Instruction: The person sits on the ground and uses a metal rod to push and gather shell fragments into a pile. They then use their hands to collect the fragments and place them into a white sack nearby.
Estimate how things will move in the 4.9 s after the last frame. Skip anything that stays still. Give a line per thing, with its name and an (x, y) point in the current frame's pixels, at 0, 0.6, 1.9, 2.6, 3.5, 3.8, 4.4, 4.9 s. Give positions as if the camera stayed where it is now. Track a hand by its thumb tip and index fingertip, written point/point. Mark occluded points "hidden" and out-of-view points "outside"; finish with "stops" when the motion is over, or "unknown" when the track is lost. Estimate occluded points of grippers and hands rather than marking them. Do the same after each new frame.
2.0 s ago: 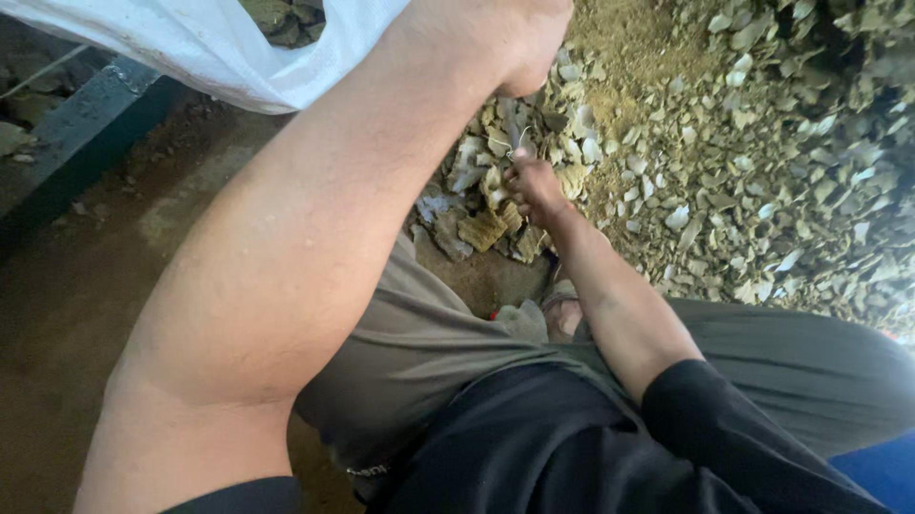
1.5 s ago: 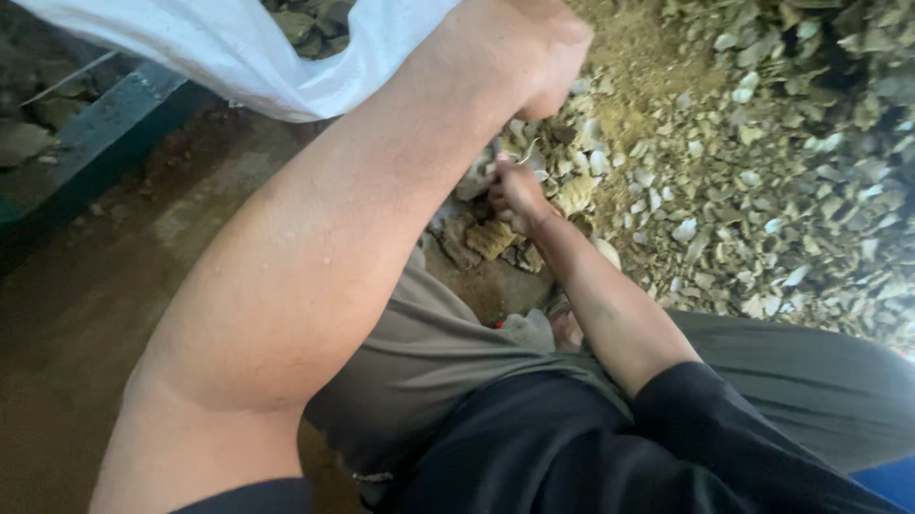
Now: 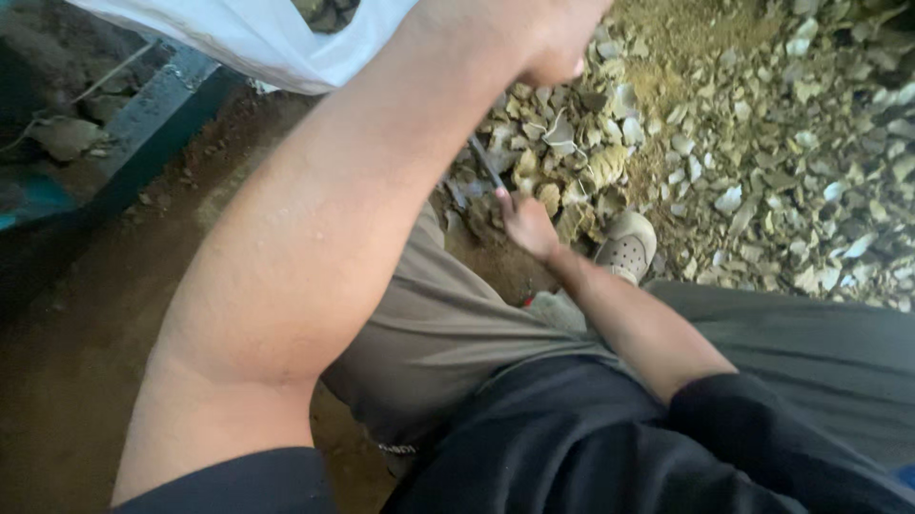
metal rod: (485, 161) (527, 157) (525, 182) (519, 183) (544, 148) (547, 155) (548, 157) (490, 190)
small pile of shell fragments: (550, 157) (558, 147) (537, 157) (534, 150) (545, 157) (550, 153) (540, 150) (529, 154)
right hand: (499, 185)/(504, 215) (537, 203)/(537, 231) (539, 222)/(541, 251) (540, 226)/(538, 262) (549, 207)/(542, 240) (546, 216)/(543, 246) (550, 212)/(541, 243) (528, 224)/(546, 253)

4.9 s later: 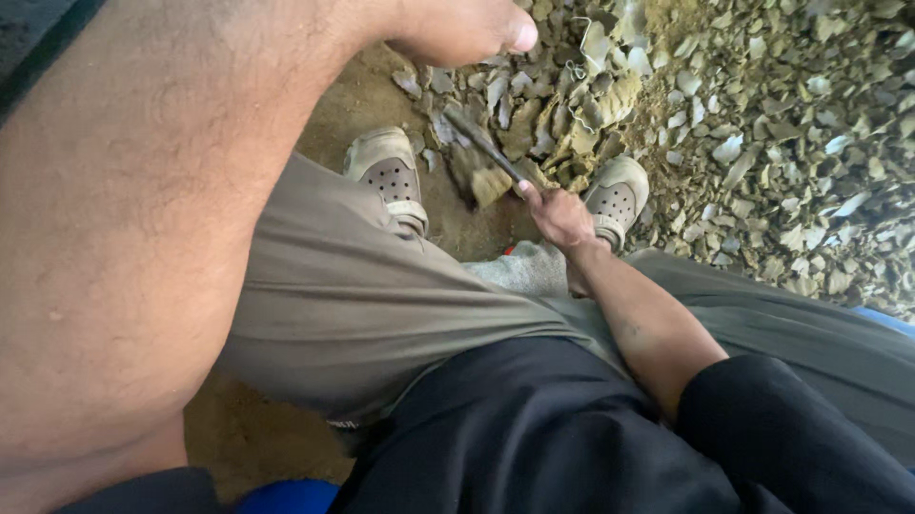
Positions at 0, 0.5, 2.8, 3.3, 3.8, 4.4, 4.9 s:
metal rod: (488, 148) (537, 151) (563, 210) (522, 235) (566, 218) (602, 180) (620, 153)
small pile of shell fragments: (532, 107) (543, 125) (572, 129) (568, 128) (572, 129) (584, 132) (590, 127)
left hand: (527, 21)/(488, 33) (527, 33)/(490, 48) (520, 54)/(478, 49) unknown
right hand: (529, 185)/(548, 216) (573, 185)/(597, 211) (613, 223)/(651, 227) (572, 236)/(599, 234) (615, 228)/(647, 231) (648, 207)/(673, 240) (658, 189)/(676, 219)

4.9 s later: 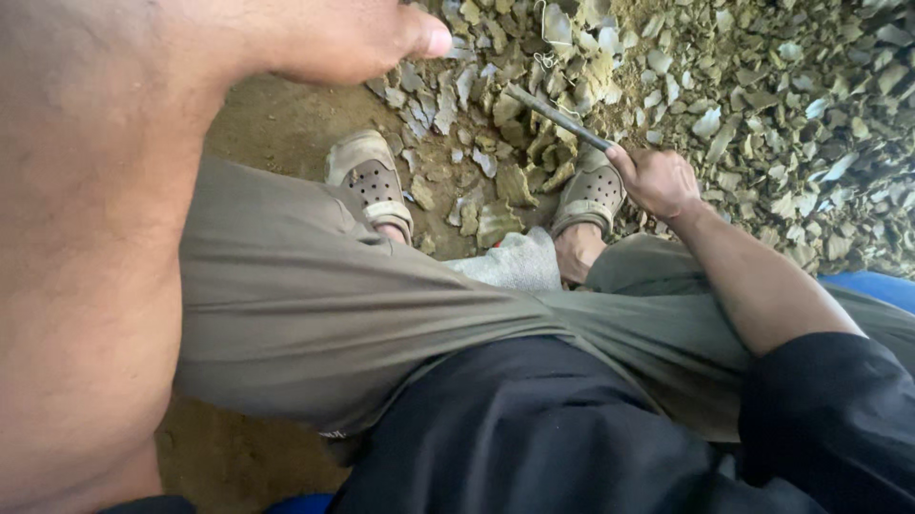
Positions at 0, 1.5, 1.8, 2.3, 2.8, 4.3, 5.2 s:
metal rod: (562, 120) (505, 160) (507, 190) (483, 197) (496, 185) (451, 125) (452, 147)
small pile of shell fragments: (522, 100) (491, 122) (481, 113) (481, 113) (446, 105) (434, 96) (446, 94)
left hand: (408, 33)/(353, 42) (434, 85)/(413, 26) (374, 178)/(369, 135) (345, 230)/(348, 224) (436, 248)/(439, 244) (373, 270)/(368, 271) (393, 249)/(387, 251)
right hand: (605, 149)/(631, 176) (550, 202)/(540, 172) (558, 217)/(543, 194) (526, 220)/(513, 204) (535, 210)/(542, 211) (502, 192)/(491, 159) (494, 199)/(485, 171)

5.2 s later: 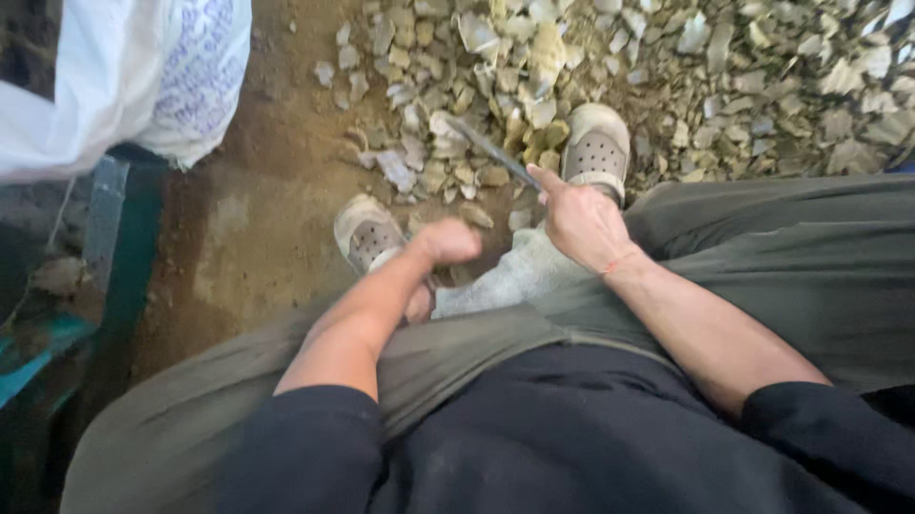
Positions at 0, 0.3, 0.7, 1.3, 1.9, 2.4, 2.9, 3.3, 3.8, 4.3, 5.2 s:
metal rod: (495, 151) (503, 146) (487, 140) (491, 144) (489, 164) (505, 136) (507, 164) (502, 173) (502, 184) (471, 134) (475, 116)
small pile of shell fragments: (479, 100) (474, 105) (479, 93) (482, 106) (468, 100) (484, 108) (482, 110) (477, 113) (474, 114) (457, 119) (416, 132)
left hand: (468, 247)/(463, 248) (450, 238)/(450, 237) (457, 257)/(453, 257) (416, 153)/(413, 157) (422, 136)/(424, 136) (412, 122)/(399, 127) (426, 127)/(412, 88) (427, 120)/(416, 90) (406, 73)/(406, 63) (427, 117)/(422, 118) (379, 52)/(363, 24)
right hand: (545, 199)/(533, 169) (545, 187)/(533, 159) (550, 191)/(537, 169) (543, 189)/(532, 170) (533, 196)/(529, 177) (553, 183)/(548, 165) (548, 197)/(549, 183) (557, 220)/(545, 190) (557, 218)/(548, 198) (517, 179)/(515, 158) (513, 186)/(520, 176)

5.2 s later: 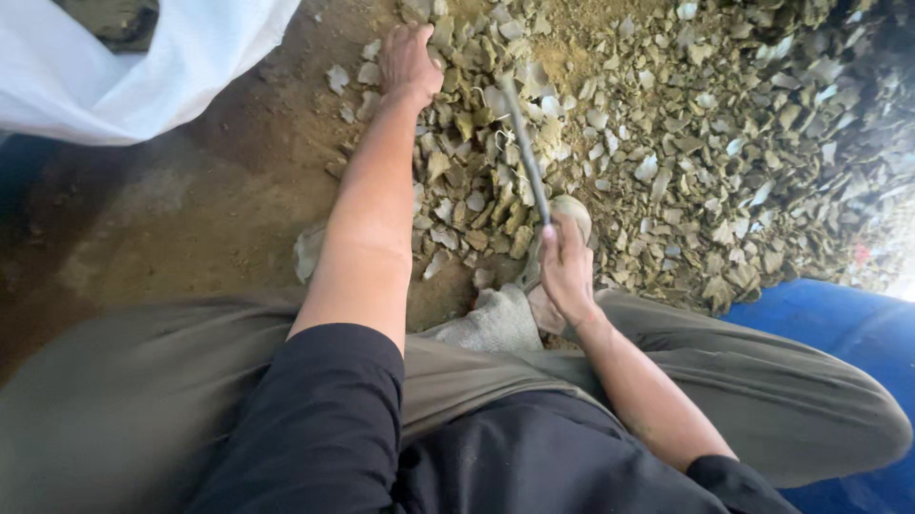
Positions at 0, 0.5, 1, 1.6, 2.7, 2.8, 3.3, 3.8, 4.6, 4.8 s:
metal rod: (528, 157) (510, 153) (540, 155) (515, 134) (543, 118) (521, 137) (519, 137) (503, 118) (525, 97) (513, 114)
small pile of shell fragments: (489, 157) (486, 141) (493, 143) (479, 136) (503, 135) (502, 135) (502, 131) (505, 125) (505, 122) (510, 127)
left hand: (433, 58)/(428, 25) (438, 53)/(447, 42) (449, 35)/outside (477, 64)/(479, 56) (444, 65)/(439, 51) (446, 61)/(438, 32) (451, 68)/(444, 45) (447, 70)/(450, 62) (445, 66)/(454, 62) (441, 63)/(444, 61)
right hand: (549, 231)/(550, 222) (528, 213)/(524, 229) (547, 213)/(530, 227) (533, 195)/(537, 182) (547, 176)/(537, 207) (537, 193)/(534, 222) (519, 198)/(514, 226) (518, 174)/(511, 206) (525, 163)/(519, 191) (522, 171)/(513, 201)

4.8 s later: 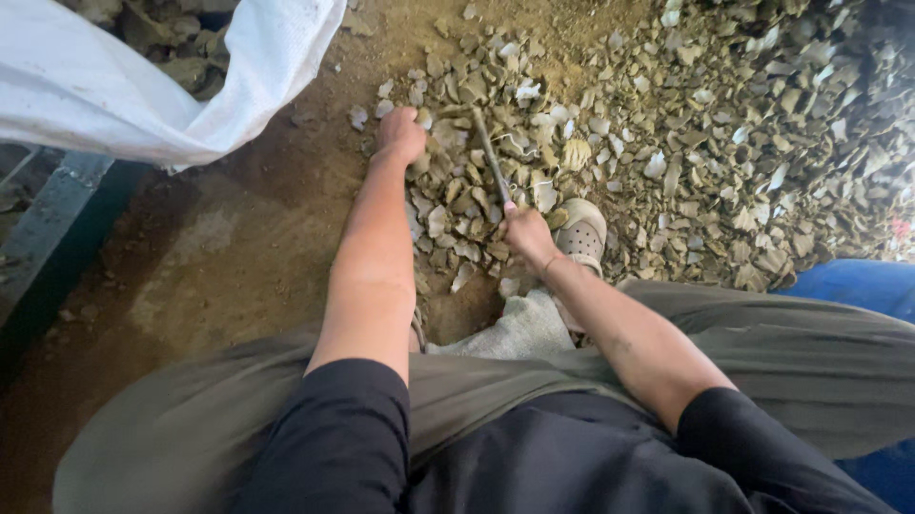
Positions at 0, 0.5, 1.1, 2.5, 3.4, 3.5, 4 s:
metal rod: (490, 157) (492, 154) (486, 156) (488, 169) (472, 180) (474, 167) (477, 182)
small pile of shell fragments: (490, 168) (496, 167) (494, 163) (489, 165) (483, 164) (483, 161) (472, 165)
left hand: (417, 124)/(420, 122) (417, 125)/(423, 120) (419, 130)/(429, 125) (410, 118)/(415, 110) (408, 122)/(418, 120) (406, 117)/(413, 113) (382, 137)/(380, 141)

